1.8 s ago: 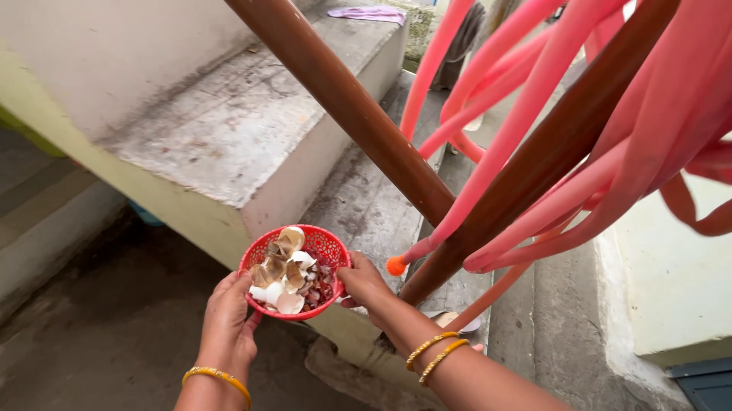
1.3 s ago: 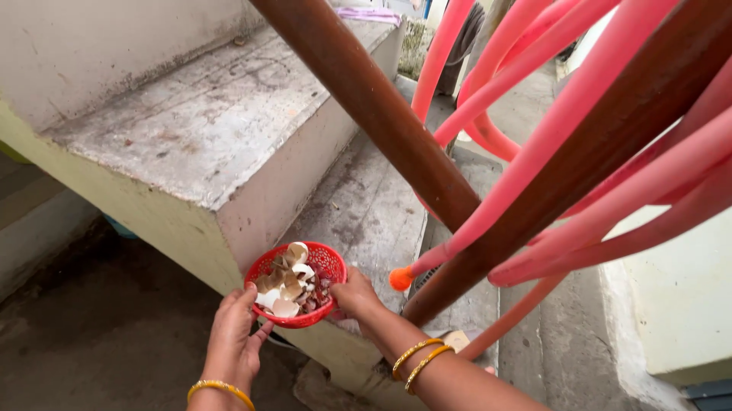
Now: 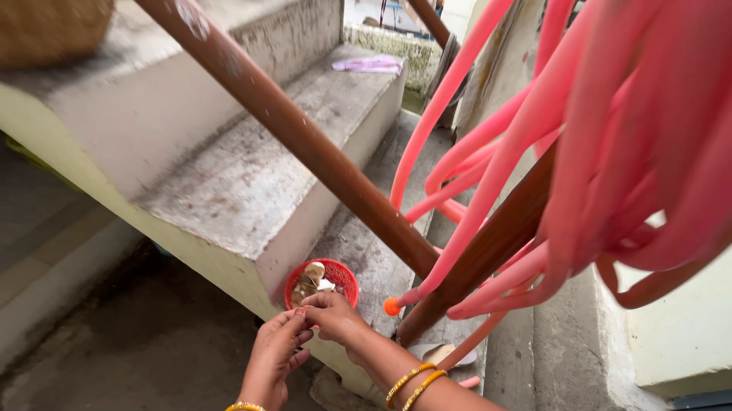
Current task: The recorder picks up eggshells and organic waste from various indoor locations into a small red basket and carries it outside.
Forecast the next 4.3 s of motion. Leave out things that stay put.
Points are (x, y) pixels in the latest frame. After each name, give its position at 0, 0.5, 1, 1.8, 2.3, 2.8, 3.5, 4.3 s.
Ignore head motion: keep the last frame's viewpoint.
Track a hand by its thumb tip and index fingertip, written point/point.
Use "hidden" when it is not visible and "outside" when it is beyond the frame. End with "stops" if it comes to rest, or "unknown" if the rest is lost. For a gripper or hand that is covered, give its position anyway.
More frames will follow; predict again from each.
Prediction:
left hand: (301, 313)/(311, 315) (273, 302)/(289, 308) (354, 293)/(368, 311) outside outside outside outside outside
right hand: (301, 311)/(300, 310) (287, 293)/(279, 304) (362, 287)/(349, 318) outside outside outside outside outside

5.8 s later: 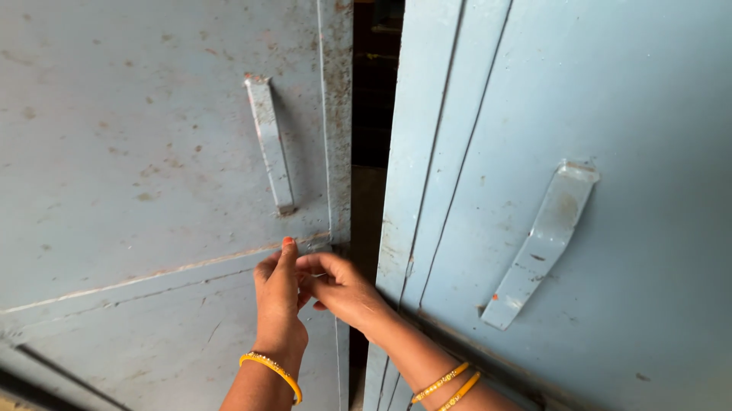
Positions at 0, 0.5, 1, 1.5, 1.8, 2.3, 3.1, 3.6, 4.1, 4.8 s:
blue metal door leaf with handle and bolt catch: (177, 217) (209, 176) (232, 168) (221, 172) (221, 172) (221, 172) hidden hidden hidden hidden
left hand: (289, 242)/(287, 254) (290, 222)/(285, 258) (294, 196)/(280, 224) (350, 199)/(359, 205) (365, 160)/(373, 167) (388, 133)/(393, 140) (412, 135)/(414, 139) (384, 114)/(387, 119) (405, 106)/(407, 111) (390, 88)/(392, 93)
right hand: (300, 279)/(293, 272) (341, 262)/(338, 253) (377, 263)/(373, 257) (368, 227)/(364, 223) (373, 185)/(369, 181) (388, 154)/(385, 154) (405, 150)/(402, 148) (385, 127)/(382, 129) (406, 121)/(403, 121) (393, 94)/(391, 95)

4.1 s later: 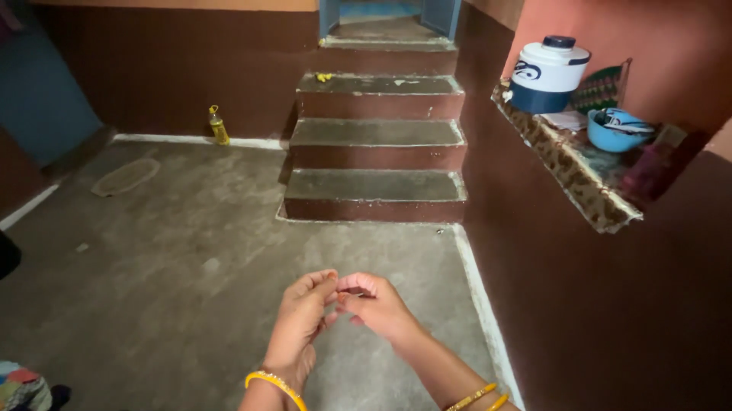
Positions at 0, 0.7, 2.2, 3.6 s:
left hand: (332, 276)/(337, 273) (296, 205)/(302, 208) (267, 132)/(272, 136) (215, 91)/(218, 96)
right hand: (341, 298)/(334, 290) (303, 218)/(301, 215) (273, 136)/(271, 137) (221, 94)/(218, 95)

